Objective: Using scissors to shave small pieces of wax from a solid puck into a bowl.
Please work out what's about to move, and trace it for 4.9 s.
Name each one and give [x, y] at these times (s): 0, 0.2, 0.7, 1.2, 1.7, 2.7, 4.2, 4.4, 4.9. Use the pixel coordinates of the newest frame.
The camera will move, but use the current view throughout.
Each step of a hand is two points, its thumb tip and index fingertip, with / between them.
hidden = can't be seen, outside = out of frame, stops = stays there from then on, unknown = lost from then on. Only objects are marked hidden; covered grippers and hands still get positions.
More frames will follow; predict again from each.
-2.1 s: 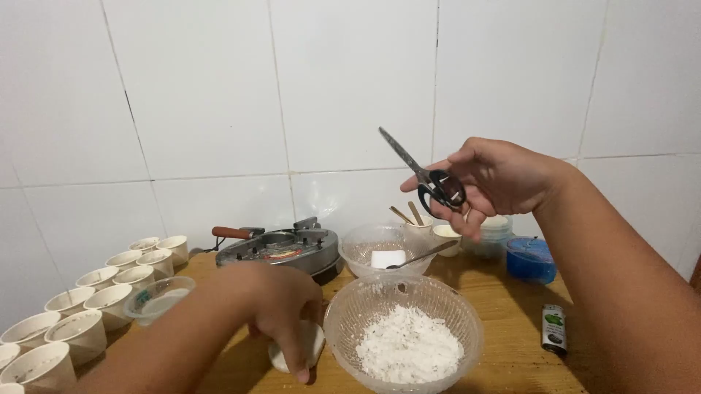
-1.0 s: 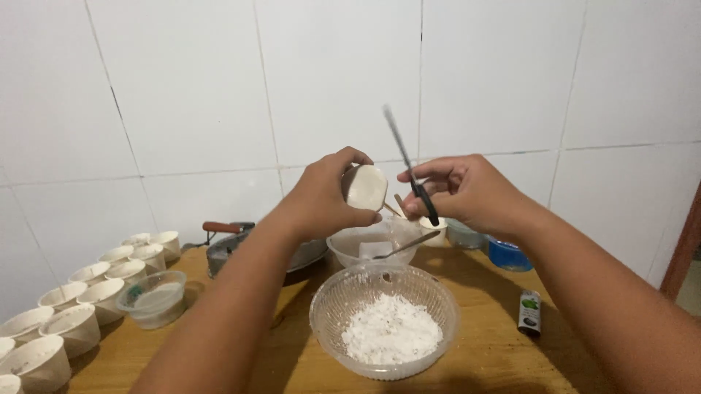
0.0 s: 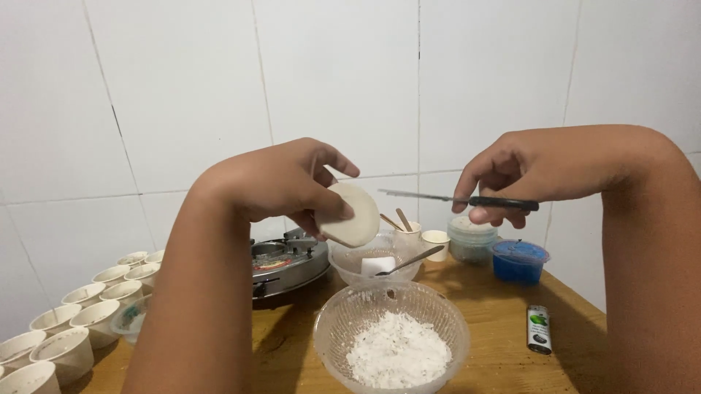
black-handled scissors: [462, 200] [475, 194] [575, 322] [442, 309] [429, 314] [445, 313] [448, 306] [453, 293] [438, 297]
round white wax puck: [347, 214] [364, 206] [327, 270] [353, 282] [370, 285] [378, 291] [379, 291] [381, 282] [362, 275]
left hand: [347, 211]/[354, 180] [360, 201]/[369, 168] [330, 251]/[320, 232] [344, 264]/[332, 270] [363, 255]/[346, 258] [367, 250]/[367, 254] [358, 281]/[360, 249] [372, 277]/[360, 233] [349, 259]/[365, 275]
right hand: [469, 224]/[462, 229] [484, 216]/[466, 219] [582, 372]/[542, 320] [434, 338]/[456, 329] [421, 337]/[451, 344] [469, 347]/[467, 357] [480, 337]/[488, 346] [457, 322]/[460, 334] [455, 325]/[463, 339]

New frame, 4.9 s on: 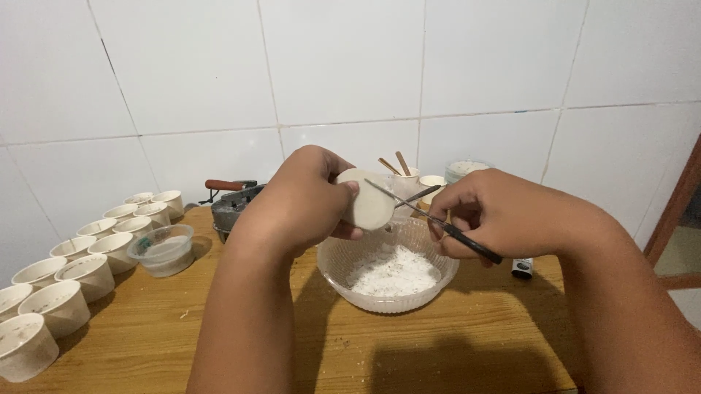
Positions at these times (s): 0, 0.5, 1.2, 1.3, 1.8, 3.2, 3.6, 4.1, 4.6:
left hand: [353, 184]/[368, 200] [351, 186]/[356, 167] [354, 180]/[349, 182] [355, 185]/[352, 186] [361, 172]/[352, 180] [349, 183]/[351, 183] [343, 180]/[346, 180] [351, 184]/[353, 184] [353, 183]/[356, 182]
right hand: [450, 246]/[457, 257] [436, 245]/[450, 254] [439, 243]/[457, 254] [431, 244]/[463, 251] [419, 249]/[451, 250] [441, 249]/[462, 246] [456, 243]/[462, 252] [440, 248]/[453, 252] [436, 247]/[457, 247]

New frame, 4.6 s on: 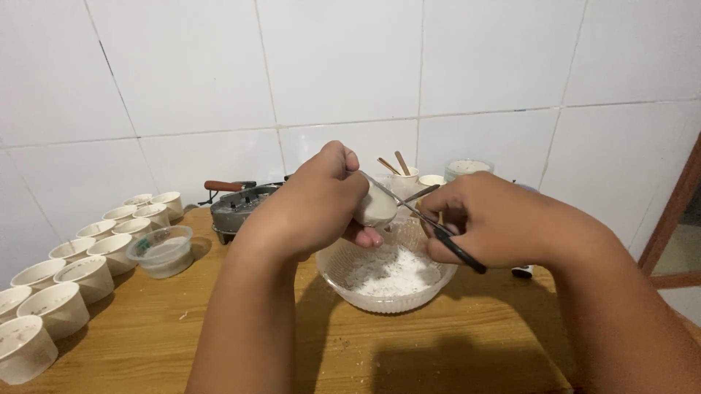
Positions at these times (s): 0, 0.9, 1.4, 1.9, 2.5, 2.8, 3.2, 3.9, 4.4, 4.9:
right hand: [435, 247]/[456, 247] [434, 248]/[457, 249] [424, 250]/[458, 248] [450, 244]/[470, 247] [407, 239]/[450, 246] [393, 248]/[444, 250] [425, 242]/[449, 252] [439, 240]/[465, 244] [439, 243]/[462, 248] [431, 250]/[452, 247]

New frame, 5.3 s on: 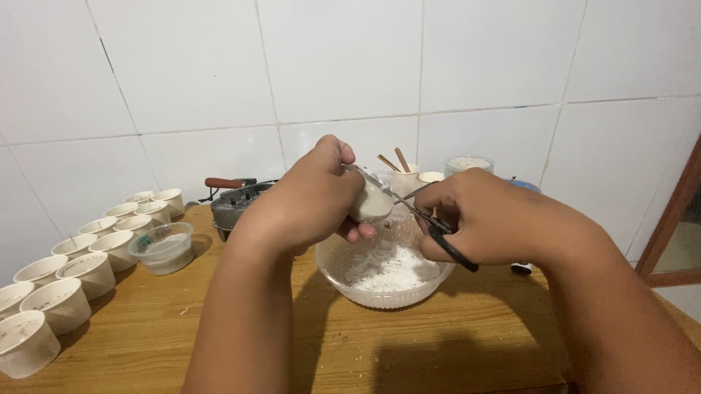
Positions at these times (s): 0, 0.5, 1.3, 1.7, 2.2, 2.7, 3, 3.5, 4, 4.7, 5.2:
black-handled scissors: [425, 219] [448, 219] [444, 238] [440, 225] [436, 230] [426, 238] [425, 223] [446, 219] [438, 183] [430, 196] [444, 226]
round white wax puck: [368, 196] [366, 205] [374, 198] [381, 190] [381, 173] [380, 156] [385, 157] [364, 176] [352, 181] [352, 168] [352, 166]
left hand: [349, 181]/[359, 172] [358, 188]/[358, 183] [331, 206]/[388, 196] [338, 201]/[397, 188] [376, 181]/[396, 175] [369, 164]/[377, 135] [374, 165]/[382, 137] [347, 180]/[355, 152] [338, 160]/[357, 145] [337, 146]/[364, 137] [338, 150]/[351, 136]
right hand: [427, 247]/[447, 245] [474, 244]/[474, 251] [435, 264]/[443, 271] [417, 258]/[449, 248] [419, 264]/[446, 251] [435, 271]/[456, 245] [443, 239]/[437, 231] [437, 246]/[449, 233] [430, 216]/[441, 201] [429, 234]/[430, 220] [445, 251]/[439, 254]

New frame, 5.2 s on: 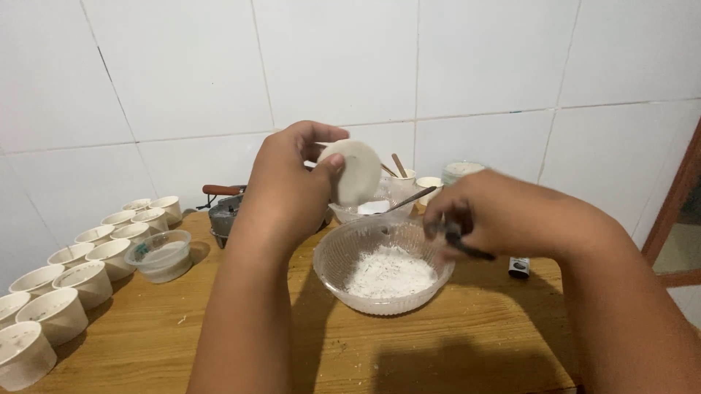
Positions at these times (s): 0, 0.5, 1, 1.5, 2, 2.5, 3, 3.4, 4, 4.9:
black-handled scissors: [441, 231] [433, 215] [427, 191] [420, 206] [415, 186] [410, 186] [408, 191] stops
round white wax puck: [349, 172] [343, 168] [351, 160] [348, 156] [363, 156] [351, 149] stops
left hand: [335, 156]/[348, 142] [326, 155]/[319, 130] [346, 163]/[360, 152] [346, 155]/[314, 121] [367, 153]/[366, 148] [352, 148]/[357, 137] [357, 140]/[356, 147] [355, 143]/[356, 150] [354, 148]/[351, 148] [357, 142]/[356, 143]
right hand: [443, 255]/[437, 258] [420, 248]/[416, 236] [403, 221]/[410, 210] [393, 229]/[398, 227] [385, 208]/[395, 216] [383, 199]/[394, 227] [388, 210]/[381, 213] [385, 210]/[373, 219] [386, 215]/[381, 233] [379, 212]/[380, 227]

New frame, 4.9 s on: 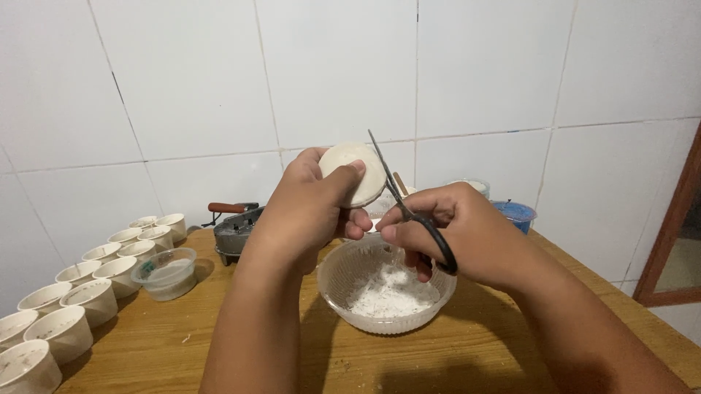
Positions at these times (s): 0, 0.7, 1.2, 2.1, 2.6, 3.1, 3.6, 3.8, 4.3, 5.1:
black-handled scissors: [406, 212] [404, 213] [404, 217] [405, 218] [414, 228] [438, 265] [437, 265] [433, 261] [435, 261] [439, 261]
round white wax puck: [353, 175] [350, 175] [347, 174] [349, 174] [347, 174] [390, 200] [382, 213] [400, 216] [395, 208] [385, 173]
left hand: [359, 164]/[358, 164] [355, 164]/[356, 166] [352, 163]/[349, 168] [354, 166]/[355, 165] [350, 177]/[350, 161] [384, 200]/[389, 171] [368, 208]/[385, 191] [389, 213]/[403, 192] [381, 206]/[396, 184] [368, 178]/[377, 151]
right hand: [381, 230]/[381, 245] [380, 230]/[390, 255] [387, 234]/[406, 258] [389, 237]/[411, 259] [390, 244]/[424, 258] [432, 306]/[453, 277] [421, 302]/[449, 288] [416, 294]/[446, 277] [415, 290]/[450, 282] [450, 269]/[452, 276]

